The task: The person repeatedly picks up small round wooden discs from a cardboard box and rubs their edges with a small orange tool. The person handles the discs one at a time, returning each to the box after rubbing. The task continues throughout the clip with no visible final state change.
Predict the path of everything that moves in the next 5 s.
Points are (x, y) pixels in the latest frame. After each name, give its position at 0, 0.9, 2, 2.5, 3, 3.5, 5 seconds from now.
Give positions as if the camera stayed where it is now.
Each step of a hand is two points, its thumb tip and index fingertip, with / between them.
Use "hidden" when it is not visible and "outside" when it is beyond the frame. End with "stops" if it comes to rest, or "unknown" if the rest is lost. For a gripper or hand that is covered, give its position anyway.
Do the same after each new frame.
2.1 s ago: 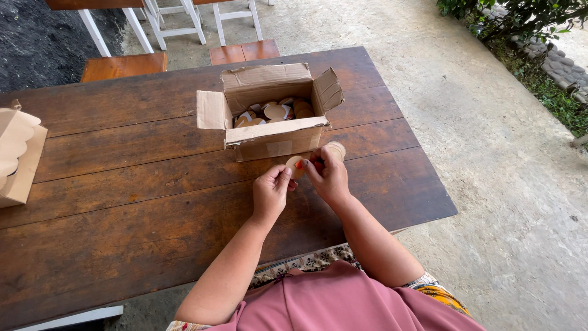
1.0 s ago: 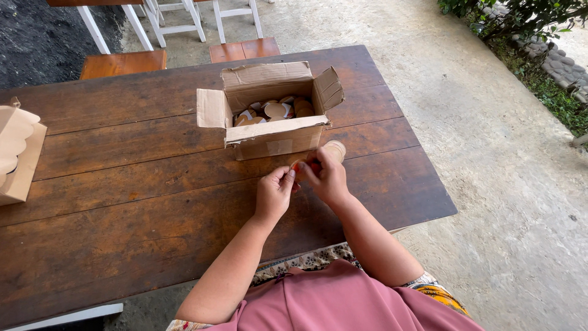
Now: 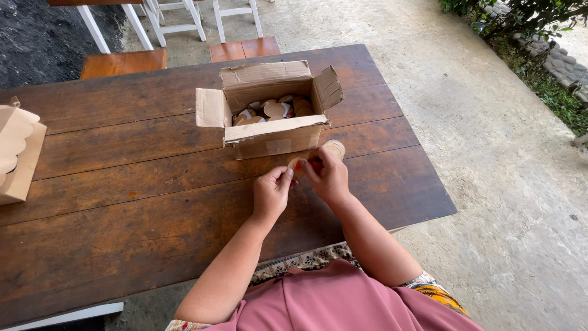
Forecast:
small orange tool: (300, 165) (304, 159) (340, 143) (334, 145) (324, 148) (318, 148) (295, 168)
round wooden disc: (297, 168) (295, 165) (332, 151) stops
left hand: (289, 167)/(296, 170) (288, 167)/(292, 168) (332, 147)/(330, 148) (315, 120)/(313, 131) (273, 110)/(263, 109) (268, 113)/(273, 111) (286, 175)/(288, 171)
right hand: (301, 165)/(309, 160) (305, 157)/(314, 154) (347, 137)/(346, 142) (338, 139)/(339, 144) (329, 143)/(331, 148) (325, 144)/(326, 148) (299, 164)/(300, 165)

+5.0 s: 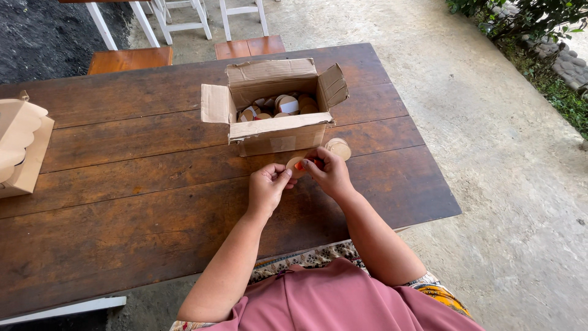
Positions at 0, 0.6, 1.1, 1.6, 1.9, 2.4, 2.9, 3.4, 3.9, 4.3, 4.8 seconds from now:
small orange tool: (300, 165) (303, 162) (305, 159) (298, 151) (295, 145) (297, 174) (293, 177) (291, 176) (291, 176) (299, 164) (300, 164)
round wooden disc: (296, 166) (298, 165) (299, 169) (273, 151) (272, 144) (294, 171) (291, 170) (289, 163) (290, 163) (292, 164) (294, 167)
left hand: (291, 172)/(292, 169) (295, 171)/(295, 171) (292, 174)/(293, 175) (268, 157)/(267, 157) (265, 143)/(263, 146) (288, 174)/(287, 177) (284, 174)/(286, 175) (285, 170)/(285, 173) (287, 170)/(286, 173) stops
right hand: (304, 162)/(304, 162) (307, 159)/(316, 158) (314, 151)/(318, 148) (304, 148)/(312, 118) (302, 145)/(309, 110) (299, 172)/(307, 168) (296, 175)/(303, 169) (297, 174)/(305, 169) (296, 172)/(306, 168) (305, 161)/(314, 162) (305, 161)/(311, 160)

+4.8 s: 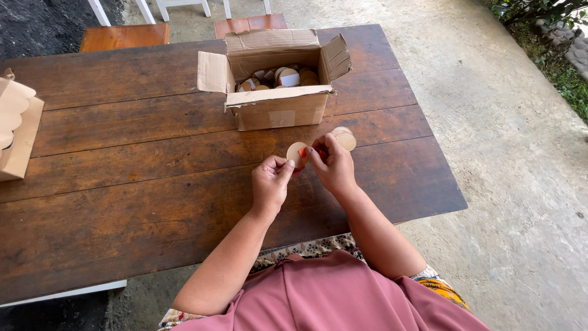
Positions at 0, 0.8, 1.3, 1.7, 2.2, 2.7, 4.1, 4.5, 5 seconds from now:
small orange tool: (303, 152) (307, 150) (309, 148) (297, 164) (299, 158) (303, 155) (304, 153) (295, 163) (293, 167)
right hand: (309, 149)/(315, 148) (311, 146)/(320, 149) (314, 145)/(322, 146) (300, 161)/(311, 156) (303, 157)/(314, 154) (306, 154)/(317, 154) (306, 153)/(317, 151) (299, 160)/(310, 157) (297, 163)/(308, 159)

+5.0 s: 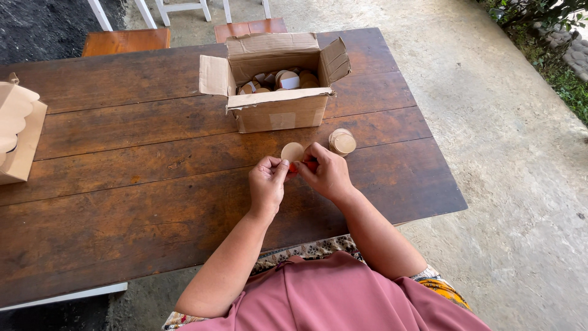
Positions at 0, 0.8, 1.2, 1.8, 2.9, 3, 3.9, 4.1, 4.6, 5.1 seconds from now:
small orange tool: (293, 168) (304, 153) (305, 151) (306, 155) (305, 159) (303, 166) (300, 162) (304, 159) (299, 167) (300, 164)
round wooden disc: (292, 154) (298, 159) (300, 160) (294, 156) (298, 163) (297, 161) (302, 169) (303, 167) (296, 161) (295, 158)
left hand: (286, 160)/(286, 163) (292, 163)/(292, 166) (293, 165)/(294, 167) (287, 160)/(288, 164) (293, 166)/(292, 169) (292, 164)/(292, 169) (298, 170)/(299, 173) (298, 170)/(299, 173) (288, 165)/(290, 167) (287, 163)/(288, 165)
right hand: (297, 165)/(308, 160) (309, 150)/(319, 151) (310, 148)/(319, 150) (311, 157)/(314, 157) (308, 156)/(315, 156) (305, 162)/(312, 161) (305, 162)/(312, 158) (311, 155)/(317, 154) (304, 166)/(311, 164) (303, 165)/(310, 164)

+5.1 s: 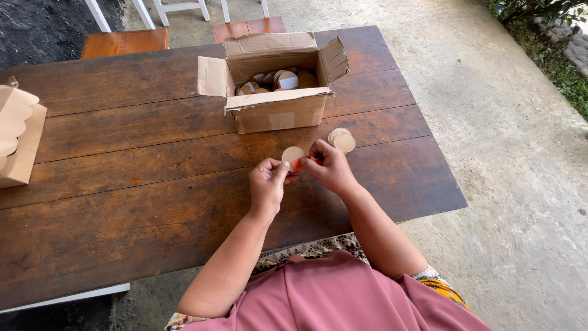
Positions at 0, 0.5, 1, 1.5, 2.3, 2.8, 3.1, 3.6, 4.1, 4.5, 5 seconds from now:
small orange tool: (299, 164) (303, 156) (356, 126) (345, 130) (318, 140) (315, 141) (315, 144) (304, 154) (300, 170) (304, 156) (310, 149)
round wooden disc: (293, 158) (297, 159) (329, 143) (337, 138) (341, 138) stops
round wooden disc: hidden hidden hidden hidden hidden (290, 68) (296, 127) (300, 149) (299, 176) (294, 152) (305, 153)
left hand: (286, 163)/(287, 165) (291, 162)/(291, 166) (321, 143)/(321, 145) (338, 132)/(332, 137) (291, 82)/(299, 79) (284, 72)/(282, 73) (283, 126)/(282, 127) (294, 153)/(289, 137) (296, 166)/(296, 164) (289, 149)/(290, 150) (296, 152)/(297, 153)
right hand: (302, 164)/(309, 163) (308, 155)/(314, 156) (364, 125)/(365, 133) (353, 127)/(356, 136) (329, 136)/(335, 142) (326, 138)/(332, 143) (325, 139)/(331, 144) (309, 151)/(317, 151) (305, 169)/(310, 165) (310, 154)/(316, 153) (314, 146)/(321, 149)

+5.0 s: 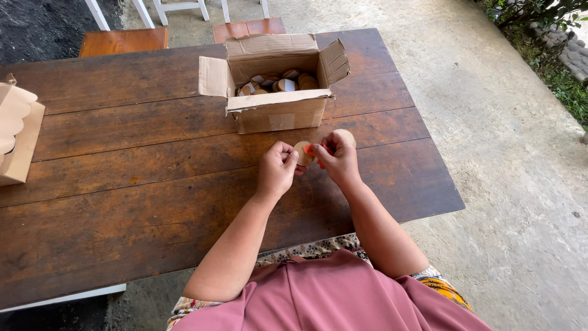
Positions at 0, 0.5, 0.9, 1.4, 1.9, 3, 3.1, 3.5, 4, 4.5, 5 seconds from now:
small orange tool: (310, 149) (308, 150) (303, 159) (304, 159) (311, 148) (312, 147) (310, 149) (305, 156) (301, 160) (303, 155) (313, 145)
right hand: (313, 146)/(321, 149) (313, 148)/(320, 149) (305, 156)/(313, 155) (308, 157)/(313, 155) (320, 144)/(327, 146) (323, 142)/(330, 145) (321, 144)/(328, 147) (314, 148)/(320, 149) (305, 156)/(311, 154) (305, 154)/(313, 153) (320, 142)/(327, 145)

